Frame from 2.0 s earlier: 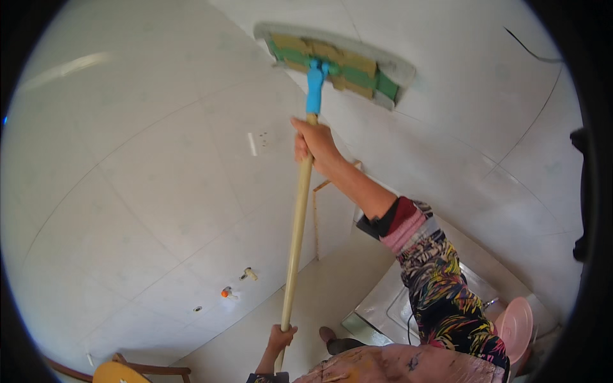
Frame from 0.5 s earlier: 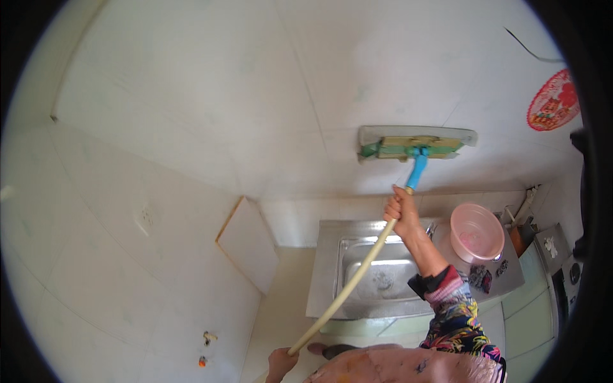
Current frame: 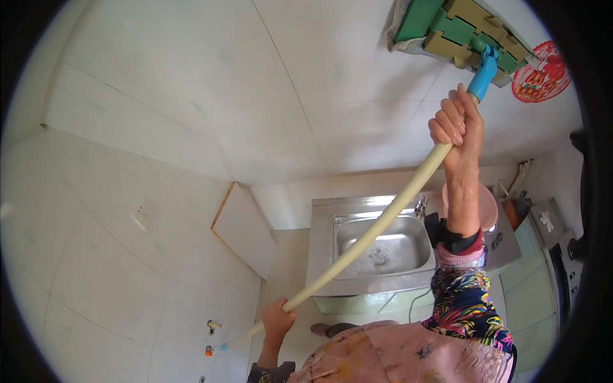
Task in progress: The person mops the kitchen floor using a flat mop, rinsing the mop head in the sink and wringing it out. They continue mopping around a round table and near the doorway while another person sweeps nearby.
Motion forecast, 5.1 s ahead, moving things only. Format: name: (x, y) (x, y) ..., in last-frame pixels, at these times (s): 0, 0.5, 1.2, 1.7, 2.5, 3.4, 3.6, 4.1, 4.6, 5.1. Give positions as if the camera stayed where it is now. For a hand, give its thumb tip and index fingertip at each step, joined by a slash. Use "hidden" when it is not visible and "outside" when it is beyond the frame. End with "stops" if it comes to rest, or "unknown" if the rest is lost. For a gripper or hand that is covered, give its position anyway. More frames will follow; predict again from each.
flat mop with green head and long cream handle: (407, 194) (381, 229) (431, 227) (361, 239) (292, 248) (245, 261) (244, 276) (259, 311) (228, 291) (236, 345)
left hand: (292, 307)/(288, 307) (319, 320)/(309, 321) (365, 294)/(357, 292) (311, 311)/(300, 310) (299, 340)/(291, 345) (293, 360)/(285, 370) (305, 382)/outside outside (254, 350)/(246, 358) outside
right hand: (459, 90)/(464, 114) (407, 165)/(412, 175) (472, 149)/(475, 159) (389, 171)/(393, 177) (284, 200)/(292, 203) (224, 213)/(234, 215) (221, 233)/(232, 234) (229, 267)/(239, 270) (204, 233)/(212, 235) (206, 317)/(212, 315)

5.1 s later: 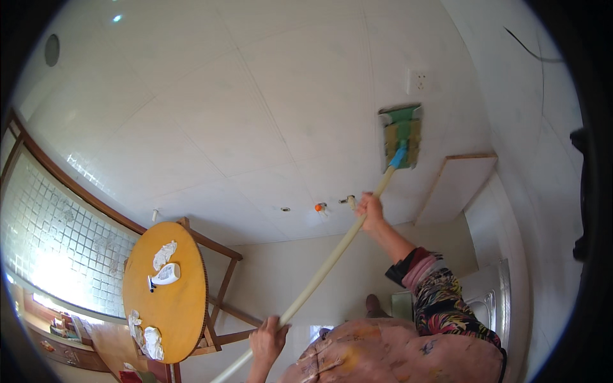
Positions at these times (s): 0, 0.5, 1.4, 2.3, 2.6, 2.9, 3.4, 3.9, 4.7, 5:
flat mop with green head and long cream handle: (349, 237) (304, 226) (239, 269) (292, 282) (251, 284) (252, 294) (277, 295) (228, 305) (222, 298) (250, 302)
left hand: (289, 328)/(276, 323) (284, 336)/(278, 332) (275, 341)/(278, 347) (329, 378)/(326, 382) (291, 363)/(290, 368) (277, 334)/(278, 342) (278, 372)/(276, 379) outside (190, 372)/(187, 375) (220, 363)/(215, 366)
right hand: (361, 192)/(367, 197) (295, 190)/(303, 189) (224, 235)/(231, 229) (286, 263)/(291, 255) (240, 264)/(244, 259) (242, 277)/(245, 276) (279, 289)/(282, 288) (224, 290)/(228, 290) (233, 277)/(236, 279) (263, 280)/(265, 282)

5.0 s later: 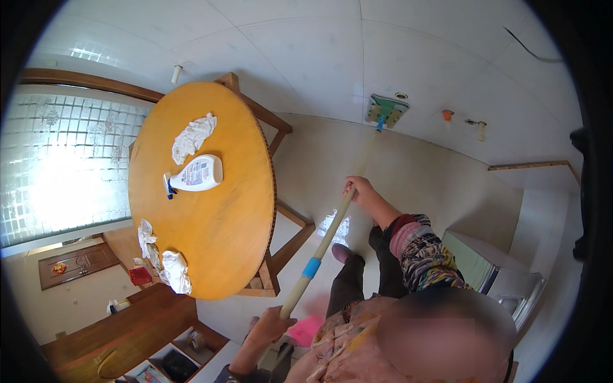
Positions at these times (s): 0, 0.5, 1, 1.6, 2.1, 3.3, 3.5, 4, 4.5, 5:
flat mop with green head and long cream handle: (338, 217) (354, 219) (323, 227) (348, 218) (392, 225) (388, 221) (422, 225) (410, 222) (453, 222) (382, 228)
left hand: (297, 320)/(287, 324) (294, 322)/(285, 318) (248, 354)/(242, 346) (293, 328)/(281, 324) (316, 314)/(304, 306) (333, 309)/(320, 305) (359, 297)/(349, 291) (367, 324)/(356, 322) (421, 272)/(413, 266) (364, 322)/(351, 322)
right hand: (346, 177)/(350, 181) (366, 181)/(370, 185) (329, 187)/(334, 192) (353, 181)/(358, 185) (403, 195)/(405, 204) (396, 185)/(401, 190) (437, 188)/(441, 194) (407, 192)/(411, 198) (459, 194)/(462, 199) (374, 199)/(380, 201)

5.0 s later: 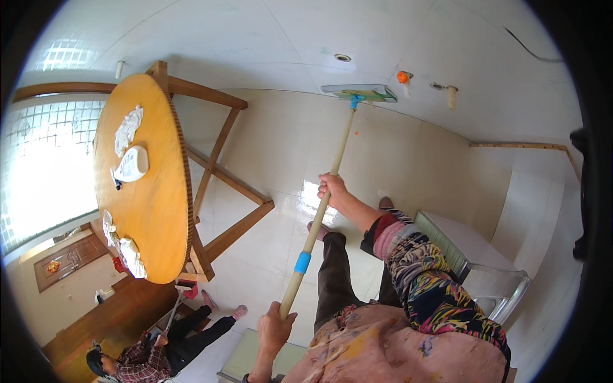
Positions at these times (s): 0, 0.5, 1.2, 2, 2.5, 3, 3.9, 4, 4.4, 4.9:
flat mop with green head and long cream handle: (321, 210) (320, 223) (285, 262) (270, 235) (269, 219) (310, 225) (293, 214) (309, 229) (355, 247) (320, 222)
left hand: (296, 315)/(281, 314) (288, 321)/(275, 317) (282, 373)/(274, 371) (295, 341)/(294, 343) (300, 316)/(296, 319) (316, 335)/(310, 338) (323, 328)/(318, 331) (322, 342)/(317, 343) (323, 349)/(321, 350) (322, 340)/(326, 340)
right hand: (318, 176)/(326, 178) (323, 183)/(332, 185) (285, 237)/(295, 226) (263, 207)/(270, 204) (264, 183)/(269, 170) (309, 200)/(317, 188) (286, 196)/(294, 184) (302, 212)/(310, 200) (356, 225)/(369, 217) (316, 199)/(325, 187)

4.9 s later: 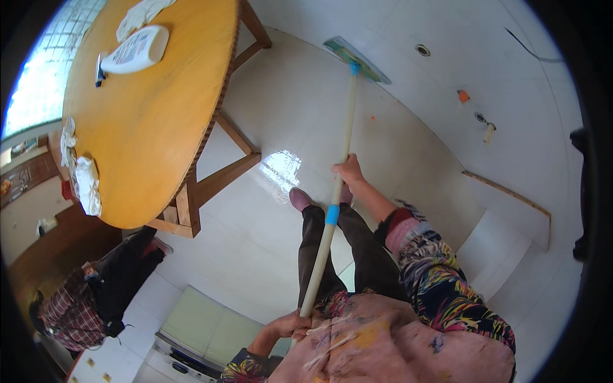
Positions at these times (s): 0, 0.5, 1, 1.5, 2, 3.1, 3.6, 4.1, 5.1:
flat mop with green head and long cream handle: (337, 193) (361, 242) (326, 237) (385, 229) (359, 201) (377, 206) (312, 242) (336, 236) (273, 264)
left hand: (314, 325)/(317, 324) (275, 349)/(268, 347) (235, 350)/(227, 350) (279, 292)/(271, 284) (285, 301)/(273, 294) (356, 236)/(362, 216) (264, 333)/(263, 312) (288, 310)/(287, 292) (239, 368)/(232, 356)
right hand: (332, 167)/(343, 158) (359, 227)/(369, 222) (324, 224)/(327, 218) (400, 199)/(398, 206) (368, 157)/(368, 168) (395, 183)/(394, 185) (308, 213)/(310, 213) (334, 204)/(335, 205) (259, 271)/(261, 270)

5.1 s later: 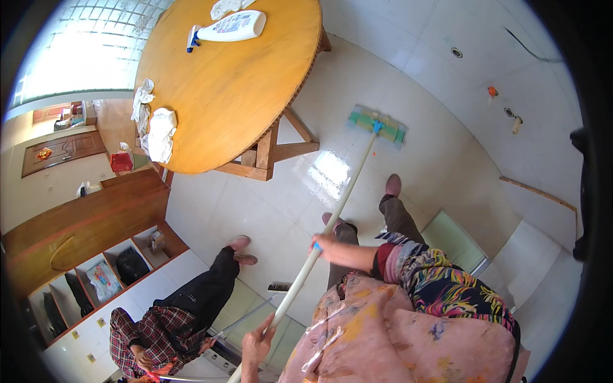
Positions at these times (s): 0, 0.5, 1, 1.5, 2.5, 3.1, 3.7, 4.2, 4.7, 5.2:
flat mop with green head and long cream handle: (328, 228) (324, 220) (293, 251) (314, 205) (230, 232) (269, 220) (397, 207) (475, 223) (448, 207) (350, 196)
left hand: (274, 330)/(271, 315) (298, 311)/(289, 289) (239, 353)/(234, 334) (224, 327)/(224, 303) (112, 275)/(118, 262) (133, 243)/(136, 232) (183, 225)/(194, 207) (440, 218)/(446, 202) (358, 204)/(369, 179) (125, 248)/(126, 219)
right hand: (311, 240)/(313, 239) (323, 198)/(325, 198) (286, 254)/(287, 255) (334, 152)/(343, 160) (240, 229)/(241, 225) (285, 213)/(284, 210) (399, 204)/(400, 201) (478, 229)/(483, 226) (437, 205)/(440, 202) (310, 201)/(310, 198)

